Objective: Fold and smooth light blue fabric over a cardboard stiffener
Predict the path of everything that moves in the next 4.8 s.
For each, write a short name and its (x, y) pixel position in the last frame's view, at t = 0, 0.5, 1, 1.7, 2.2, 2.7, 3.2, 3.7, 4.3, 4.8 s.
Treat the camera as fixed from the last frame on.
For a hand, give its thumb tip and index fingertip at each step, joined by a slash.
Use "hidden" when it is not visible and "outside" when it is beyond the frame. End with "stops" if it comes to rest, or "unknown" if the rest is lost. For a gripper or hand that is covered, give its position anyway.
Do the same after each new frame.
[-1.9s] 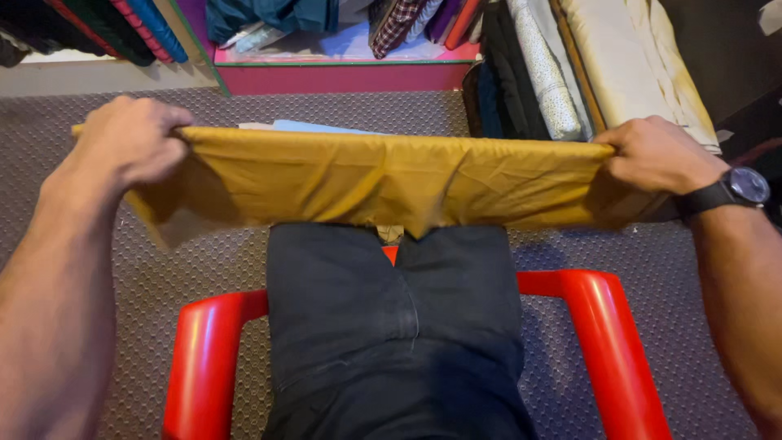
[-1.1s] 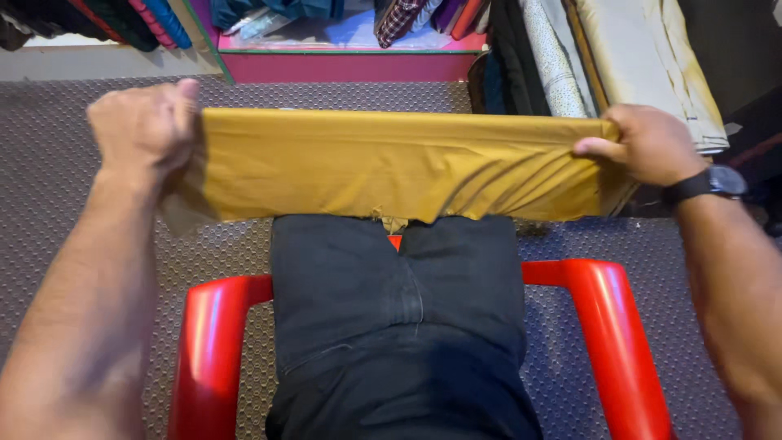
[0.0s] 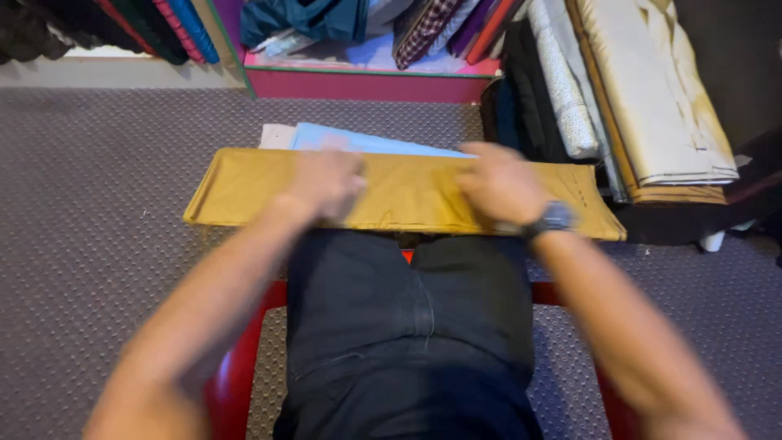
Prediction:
mustard yellow fabric bolt: (406, 192) (401, 196) (398, 198) (401, 181) (432, 118) (434, 127) (419, 125) (423, 109) (496, 80) (496, 80)
left hand: (364, 179)/(355, 170) (321, 170)/(281, 158) (342, 168)/(295, 127) (347, 196)/(377, 166) (393, 95)/(410, 82) (395, 98)/(409, 85) (386, 99)/(404, 86) (389, 121)/(399, 94) (392, 123)/(379, 108) (384, 132)/(369, 121)
right hand: (468, 181)/(466, 177) (472, 196)/(495, 172) (515, 172)/(545, 146) (427, 151)/(451, 142) (452, 128)/(480, 113) (448, 121)/(471, 105) (445, 127)/(458, 116) (403, 118)/(417, 111) (399, 132)/(405, 128) (410, 146)/(418, 144)

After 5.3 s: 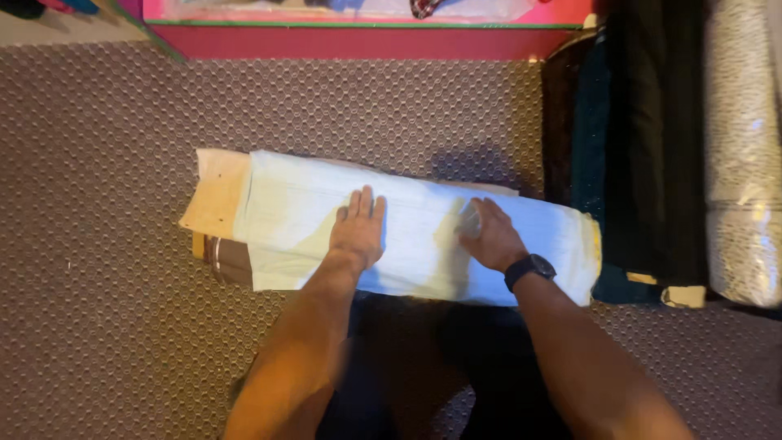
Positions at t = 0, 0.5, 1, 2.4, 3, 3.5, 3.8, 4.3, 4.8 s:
light blue fabric bolt: (418, 235) (432, 230) (430, 226) (415, 244) (413, 384) outside outside outside outside
left hand: (375, 238)/(379, 200) (416, 246)/(439, 217) (430, 251)/(450, 234) (368, 232)/(372, 228) (409, 366)/(358, 301) outside outside outside outside
right hand: (459, 239)/(473, 202) (460, 234)/(481, 191) (452, 223)/(480, 198) (460, 252)/(488, 237) (436, 397)/(473, 343) outside outside outside (398, 311)/(402, 277)

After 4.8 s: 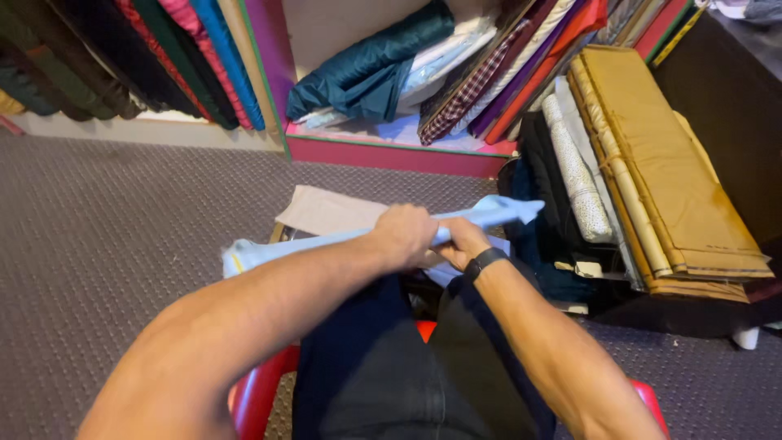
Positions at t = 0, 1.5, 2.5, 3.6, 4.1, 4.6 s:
light blue fabric bolt: (391, 238) (442, 317) (449, 329) (446, 325) (433, 322) (438, 318)
left hand: (436, 251)/(424, 240) (421, 259)/(388, 260) (322, 278)/(336, 274) (310, 245)/(287, 244) (270, 186)/(263, 185) (421, 280)/(397, 268)
right hand: (418, 243)/(421, 226) (465, 276)/(477, 278) (641, 332)/(617, 301) (646, 315)/(624, 299) (609, 263)/(611, 265) (471, 287)/(485, 291)

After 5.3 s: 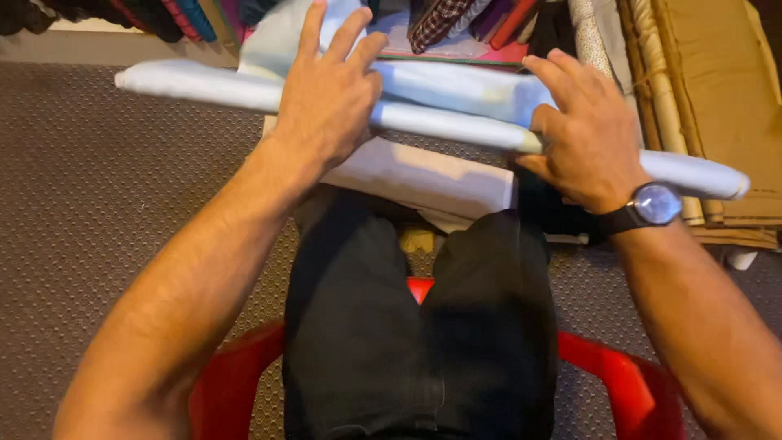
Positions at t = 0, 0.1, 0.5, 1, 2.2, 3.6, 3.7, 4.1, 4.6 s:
light blue fabric bolt: (434, 122) (431, 128) (415, 240) (412, 257) (416, 232) (436, 205) (425, 214) (416, 229) (416, 245)
left hand: (376, 96)/(369, 81) (364, 113)/(362, 106) (376, 286)/(359, 243) (395, 227)/(364, 213) (407, 192)/(382, 180) (368, 226)/(356, 205) (366, 252)/(361, 224) (403, 186)/(381, 173) (399, 212)/(377, 199)
right hand: (516, 160)/(539, 121) (507, 165)/(531, 152) (478, 310)/(471, 286) (458, 231)/(479, 229) (456, 224)/(468, 182) (509, 237)/(507, 211) (496, 268)/(494, 243) (444, 217)/(461, 173) (466, 231)/(485, 221)

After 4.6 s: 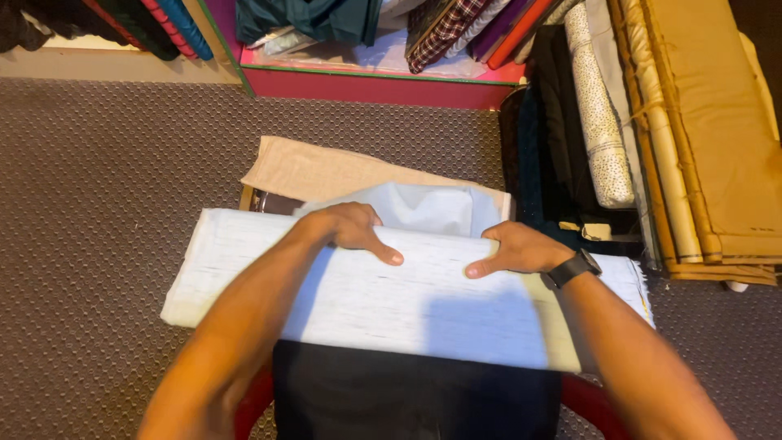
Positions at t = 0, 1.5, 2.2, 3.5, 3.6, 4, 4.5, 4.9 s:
light blue fabric bolt: (413, 291) (415, 302) (428, 255) (421, 264) (430, 234) (434, 268) (415, 297) (424, 287)
left hand: (395, 261)/(373, 242) (383, 267)/(363, 249) (360, 270)/(349, 263) (392, 251)/(363, 221) (390, 232)/(366, 192) (375, 306)/(368, 268) (397, 255)/(363, 230) (400, 265)/(370, 241)
right hand: (464, 277)/(482, 264) (471, 282)/(490, 277) (505, 281)/(516, 277) (469, 257)/(496, 229) (478, 244)/(518, 210) (499, 314)/(515, 284) (445, 272)/(464, 250) (467, 271)/(493, 250)

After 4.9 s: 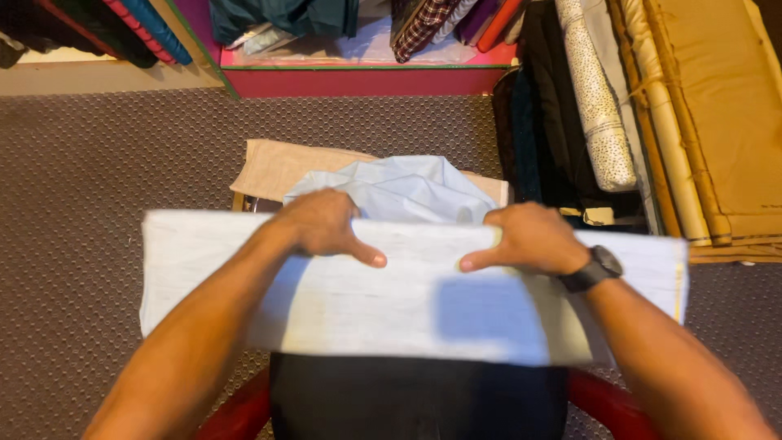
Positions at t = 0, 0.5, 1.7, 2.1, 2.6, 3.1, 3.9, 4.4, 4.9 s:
light blue fabric bolt: (415, 288) (425, 257) (413, 229) (411, 275) (412, 295) (415, 280) (411, 267) (408, 306) (425, 217)
left hand: (387, 269)/(356, 243) (356, 277)/(351, 257) (362, 250)/(347, 208) (367, 337)/(366, 295) (393, 260)/(353, 245) (385, 275)/(350, 234) (393, 256)/(371, 215) (387, 272)/(355, 255) (367, 250)/(345, 222)
right hand: (460, 268)/(487, 243) (503, 281)/(506, 265) (508, 242)/(538, 231) (501, 332)/(499, 305) (446, 270)/(472, 258) (476, 278)/(509, 236) (442, 289)/(449, 236) (459, 282)/(475, 267) (511, 246)/(517, 236)

